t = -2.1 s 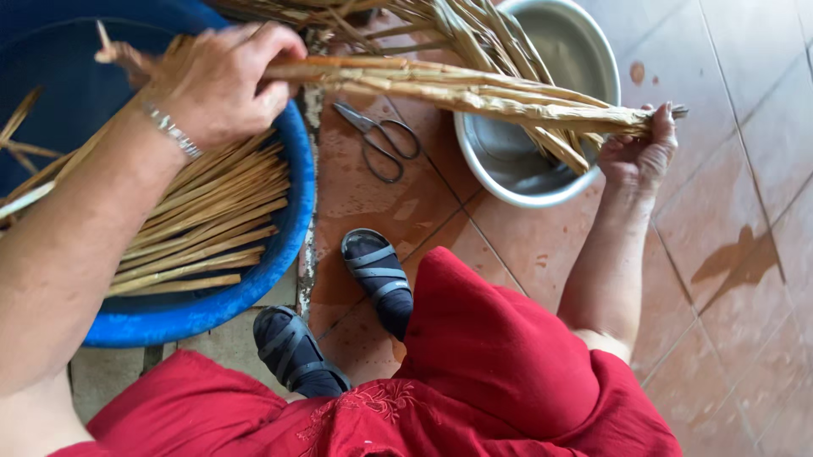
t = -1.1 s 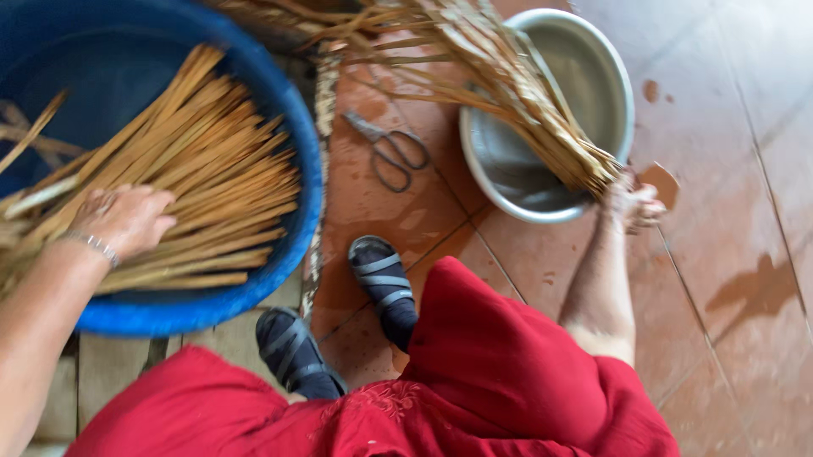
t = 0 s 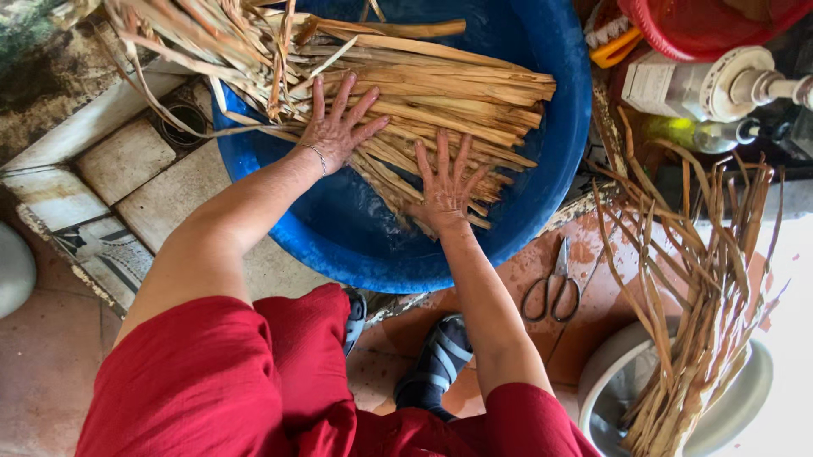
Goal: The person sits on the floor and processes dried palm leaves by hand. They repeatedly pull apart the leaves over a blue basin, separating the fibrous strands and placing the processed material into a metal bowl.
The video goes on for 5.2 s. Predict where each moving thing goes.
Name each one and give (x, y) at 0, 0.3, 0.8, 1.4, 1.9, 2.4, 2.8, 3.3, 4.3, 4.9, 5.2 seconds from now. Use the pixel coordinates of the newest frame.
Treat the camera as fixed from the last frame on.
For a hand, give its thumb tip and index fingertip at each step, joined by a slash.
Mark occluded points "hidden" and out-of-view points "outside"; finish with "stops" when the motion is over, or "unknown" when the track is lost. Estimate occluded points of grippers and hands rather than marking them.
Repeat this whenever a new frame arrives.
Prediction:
large tied bundle of dried leaves: (375, 102) (374, 103) (357, 106) (381, 130) (342, 144) (291, 157) (280, 228) stops
handful of dried leaf strips: hidden hidden hidden hidden hidden hidden (434, 139) (478, 95) (387, 99) (389, 113) (412, 155)
left hand: (346, 129)/(402, 107) (347, 180)/(395, 129) (351, 117)/outside (352, 183)/(379, 143) (306, 164)/(348, 130) (279, 165)/(308, 105) (409, 165)/(412, 114) (431, 106)/(443, 57) (340, 76)/(339, 72) (356, 97)/(356, 91) (393, 167)/(385, 178)
right hand: (405, 210)/(417, 140) (435, 171)/(425, 143) (410, 213)/(420, 140) (414, 191)/(389, 161) (424, 232)/(418, 172) (448, 202)/(456, 170) (467, 135)/(469, 134) (579, 153)/(584, 114) (455, 157)/(451, 158) (439, 164)/(435, 165) (457, 145)/(468, 159)

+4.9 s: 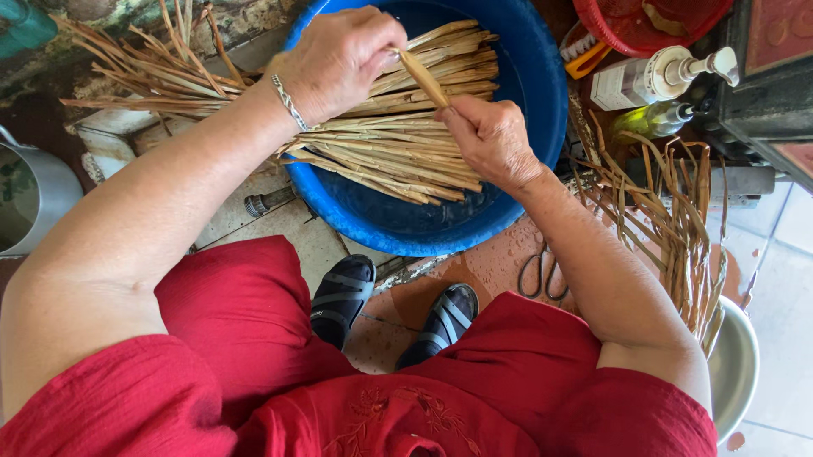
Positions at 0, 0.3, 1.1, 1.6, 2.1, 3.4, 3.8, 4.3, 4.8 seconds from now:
handful of dried leaf strips: (413, 69) (427, 107) (442, 105) (445, 100) (435, 83) (440, 86) (423, 68) (459, 89) (462, 84)
left hand: (392, 52)/(392, 48) (412, 118)/(405, 130) (435, 123)/(434, 100) (443, 112)/(449, 90) (415, 102)/(413, 70) (419, 87)/(409, 107) (421, 67)/(410, 61) (449, 109)/(460, 56) (452, 84)/(463, 70)
right hand: (447, 112)/(444, 116) (461, 95)/(468, 108) (456, 97)/(454, 101) (462, 93)/(456, 100) (466, 80)/(461, 78) (481, 80)/(485, 94) (467, 83)/(466, 84) (480, 73)/(477, 78) (475, 74)/(469, 77)

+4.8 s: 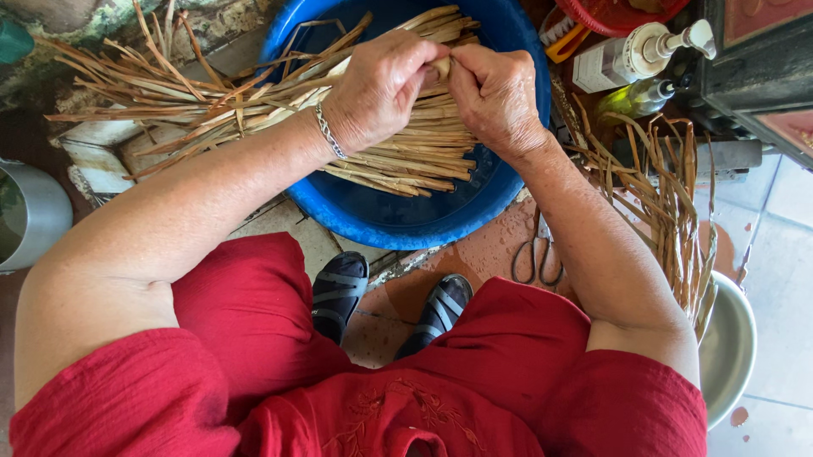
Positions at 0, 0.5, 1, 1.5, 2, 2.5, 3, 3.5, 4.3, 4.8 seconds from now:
handful of dried leaf strips: (440, 67) (401, 41) (421, 128) (462, 163) (464, 138) (491, 146) (484, 159) (475, 159) (467, 107) (466, 105)
dried leaf strip: hidden hidden hidden (386, 55) (422, 70) (410, 35) (400, 60) (403, 36) (421, 54) (428, 79)
left hand: (429, 68)/(438, 53) (369, 26)/(379, 24) (380, 140)/(380, 132) (372, 76)/(374, 59) (379, 88)/(387, 72) (375, 41)/(381, 35) (361, 53)/(369, 58) (384, 23)/(376, 12) (406, 48)/(397, 45) (424, 84)/(438, 61)
right hand: (451, 57)/(447, 61) (473, 55)/(476, 36) (517, 21)/(505, 33) (516, 51)/(516, 61) (540, 17)/(534, 17) (491, 39)/(482, 26) (458, 80)/(450, 79) (443, 78)/(436, 81) (446, 74)/(446, 69) (445, 79)/(441, 75)

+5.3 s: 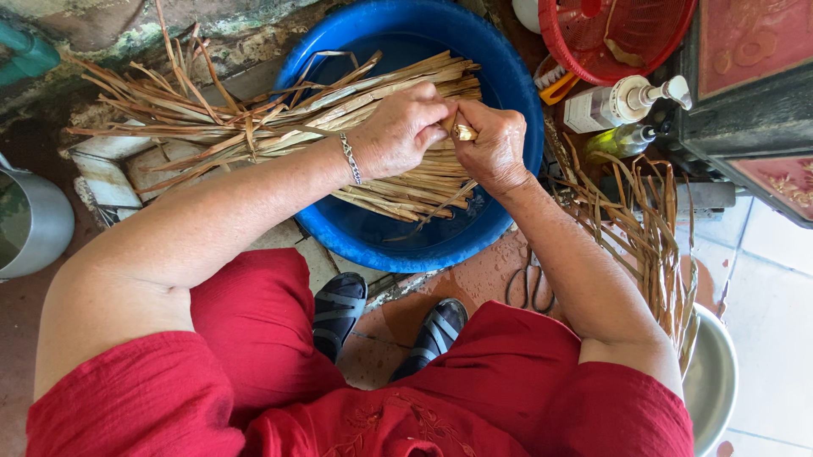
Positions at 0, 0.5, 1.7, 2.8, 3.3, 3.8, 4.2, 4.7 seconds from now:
handful of dried leaf strips: (465, 133) (462, 124) (504, 162) (491, 153) (489, 145) (474, 156) (503, 120) (567, 153)
dried leaf strip: (447, 117) (434, 98) hidden hidden hidden hidden hidden hidden
dried leaf strip: hidden hidden hidden (410, 86) (453, 130) (429, 153) (485, 102) (506, 168)
left hand: (442, 136)/(457, 112) (431, 90)/(434, 88) (354, 127)/(368, 117) (387, 109)/(391, 106) (408, 185)/(416, 185) (460, 109)/(459, 129) (472, 117)/(463, 141) (383, 204)/(380, 200)
right hand: (453, 109)/(449, 109) (438, 106)/(433, 98) (516, 91)/(505, 99) (505, 85)/(493, 88) (510, 72)/(493, 73) (458, 82)/(444, 89) (568, 27)/(545, 30) (713, 69)/(682, 72)

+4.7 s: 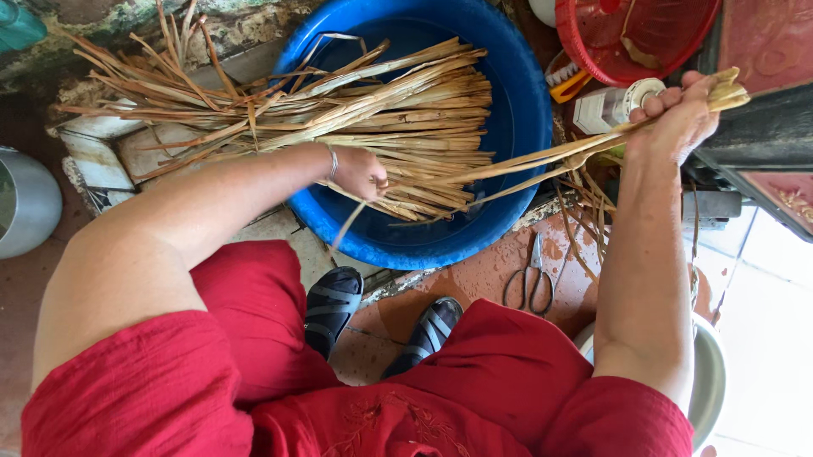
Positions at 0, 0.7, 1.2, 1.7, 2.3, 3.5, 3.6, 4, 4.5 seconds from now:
handful of dried leaf strips: (572, 152) (518, 182) (501, 164) (509, 165) (514, 175) (492, 179) (497, 181) (495, 148) (499, 151)
dried leaf strip: hidden hidden (427, 76) (462, 93) (458, 81) (430, 69) (432, 77) (450, 84) (454, 108)
left hand: (380, 197)/(377, 192) (358, 81)/(364, 69) (390, 87)/(397, 78) (378, 106)/(381, 92) (418, 93)/(415, 83) (405, 48)/(409, 31) (405, 61)/(404, 53) (431, 87)/(427, 88) (442, 115)/(432, 111)
right hand: (731, 73)/(698, 75) (562, 93)/(548, 102) (528, 79)/(520, 79) (531, 70)/(540, 76) (525, 80)/(543, 55) (460, 115)/(449, 120) (461, 117)/(457, 120) (468, 111)/(469, 100) (470, 112)/(471, 110)

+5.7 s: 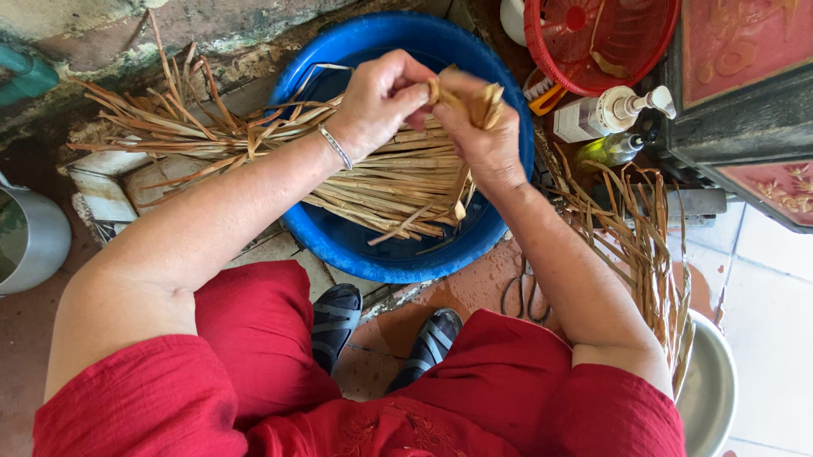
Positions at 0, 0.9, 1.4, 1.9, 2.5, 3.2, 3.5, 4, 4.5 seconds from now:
handful of dried leaf strips: (467, 171) (552, 112) (561, 157) (510, 188) (489, 169) (505, 136) (597, 126) (572, 140) (520, 176)
dried leaf strip: hidden (405, 126) (391, 153) (411, 142) (469, 160) (482, 127) (494, 152) hidden hidden
dried leaf strip: hidden hidden hidden hidden (394, 114) (394, 114) (394, 114) (394, 114) (428, 97)
left hand: (430, 92)/(431, 86) (387, 166)/(381, 162) (364, 168)/(376, 169) (409, 158)/(415, 149) (439, 199)/(449, 180) (462, 146)/(453, 163) (429, 193)/(415, 201) (374, 160)/(393, 142) (392, 111)/(396, 105)
right hand: (440, 110)/(446, 85) (756, 10)/(720, 32) (636, 57)/(633, 57) (534, 117)/(515, 121) (509, 96)/(501, 89) (565, 47)/(549, 55) (768, 48)/(738, 49) (644, 50)/(637, 51) (526, 108)/(519, 111)

